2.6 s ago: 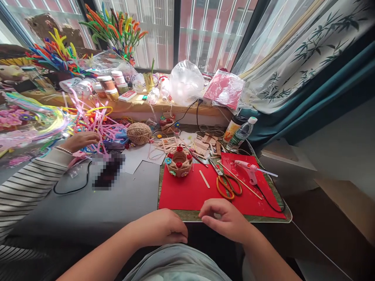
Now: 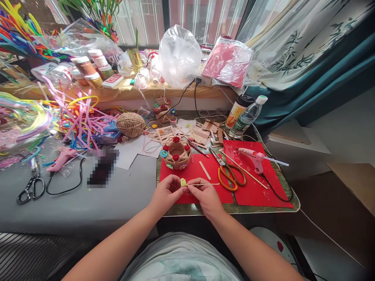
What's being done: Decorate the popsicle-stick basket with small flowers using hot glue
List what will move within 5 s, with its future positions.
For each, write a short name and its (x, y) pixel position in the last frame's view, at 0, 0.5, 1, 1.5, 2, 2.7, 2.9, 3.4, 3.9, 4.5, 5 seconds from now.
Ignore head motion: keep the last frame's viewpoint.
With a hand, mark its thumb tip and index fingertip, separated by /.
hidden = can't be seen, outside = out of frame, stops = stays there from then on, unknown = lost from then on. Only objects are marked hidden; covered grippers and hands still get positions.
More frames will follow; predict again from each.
small yellow flower: (183, 183) (182, 180) (176, 179) (172, 175) (164, 174) (171, 179) (173, 179) (176, 178) stops
orange-handled scissors: (227, 171) (227, 171) (223, 168) (233, 170) (203, 204) (185, 207) (185, 206) (184, 206) stops
short thin wooden stick: (203, 184) (200, 184) (190, 178) (185, 178) (177, 169) (186, 172) (188, 174) (189, 172) (184, 174) (185, 174) (187, 172)
left hand: (187, 187)/(181, 185) (182, 185)/(179, 187) (179, 183)/(175, 186) (173, 180)/(171, 182) (166, 179)/(163, 182) (172, 185)/(168, 187) (173, 185)/(171, 187) (177, 184)/(175, 186) stops
right hand: (189, 185)/(190, 185) (192, 184)/(192, 184) (230, 177)/(228, 166) (232, 179)/(238, 171) (212, 210)/(195, 212) (182, 214)/(176, 219) (183, 211)/(177, 216) (182, 202)/(178, 215) (181, 203)/(176, 214) (182, 202)/(176, 214) (186, 201)/(174, 214)

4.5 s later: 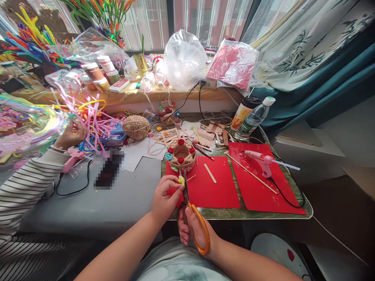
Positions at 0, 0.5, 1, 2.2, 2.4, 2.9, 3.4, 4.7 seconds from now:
small yellow flower: (182, 180) (182, 180) (181, 178) (183, 180) (182, 179) (172, 172) (175, 174) (173, 187)
orange-handled scissors: (189, 208) (189, 208) (189, 206) (189, 204) (191, 203) (226, 174) (227, 170) (222, 170)
left hand: (181, 187)/(180, 189) (181, 186)/(179, 189) (180, 185)/(177, 188) (181, 185)/(179, 188) (180, 184)/(178, 187) (168, 174)/(167, 176) (172, 176)/(171, 178) (170, 193)/(171, 191)
right hand: (188, 207)/(182, 218) (192, 205)/(179, 218) (194, 208)/(173, 215) (191, 200)/(180, 215) (191, 199)/(183, 214) (219, 182)/(222, 181) (227, 175)/(230, 169) (188, 192)/(188, 183)

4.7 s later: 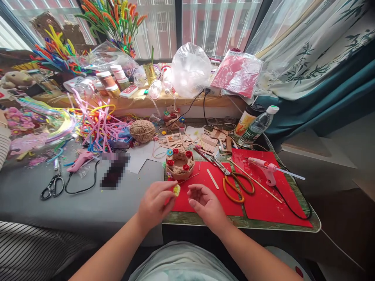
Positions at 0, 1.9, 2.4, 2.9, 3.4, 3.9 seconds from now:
pink hot glue gun: (265, 168) (236, 175) (218, 178) (205, 189) stops
left hand: (173, 196)/(174, 193) (179, 191)/(183, 193) (173, 194)/(177, 195) (176, 196)/(182, 195) stops
right hand: (190, 195)/(191, 187) (231, 181)/(229, 177) (213, 186)/(211, 184) (201, 195)/(204, 197) (199, 194)/(206, 198) (199, 194)/(207, 198)

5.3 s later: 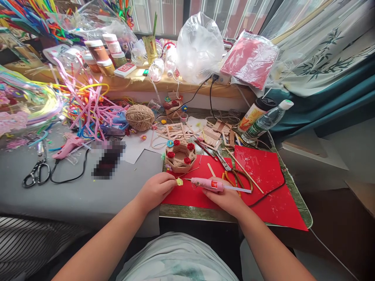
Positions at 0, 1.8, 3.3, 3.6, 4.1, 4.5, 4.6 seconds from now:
small yellow flower: (179, 181) (183, 172) stops
left hand: (173, 185)/(178, 187) (178, 174)/(174, 178) (176, 175)/(174, 174) (170, 173)/(155, 152) (180, 174)/(165, 145) stops

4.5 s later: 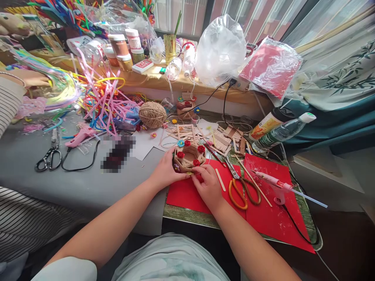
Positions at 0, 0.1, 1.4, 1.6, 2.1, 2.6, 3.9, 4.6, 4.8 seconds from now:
small yellow flower: (189, 173) (189, 173) (197, 171) (197, 170) (200, 172) (202, 175) stops
right hand: (195, 174)/(192, 169) (195, 174)/(192, 170) (198, 173)/(195, 169) (198, 172)/(195, 169) (200, 173)/(199, 170) (196, 173)/(209, 152) (195, 173)/(205, 153) stops

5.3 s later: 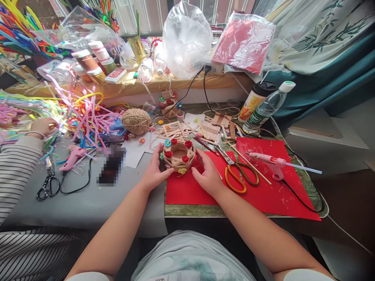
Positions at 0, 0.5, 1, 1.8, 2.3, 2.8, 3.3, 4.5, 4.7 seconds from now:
left hand: (172, 167)/(160, 143) (149, 154)/(150, 153) (172, 172)/(160, 148) (173, 173)/(161, 150) (169, 168)/(160, 148) (161, 157)/(158, 150) (157, 156)/(158, 156) (163, 159)/(160, 151) (157, 157)/(159, 154)
right hand: (193, 168)/(197, 149) (209, 158)/(205, 158) (205, 161)/(202, 163) (193, 167)/(195, 152) (195, 169)/(194, 161) (192, 175)/(187, 173) (207, 161)/(203, 160) (197, 167)/(202, 148) (195, 168)/(198, 151)

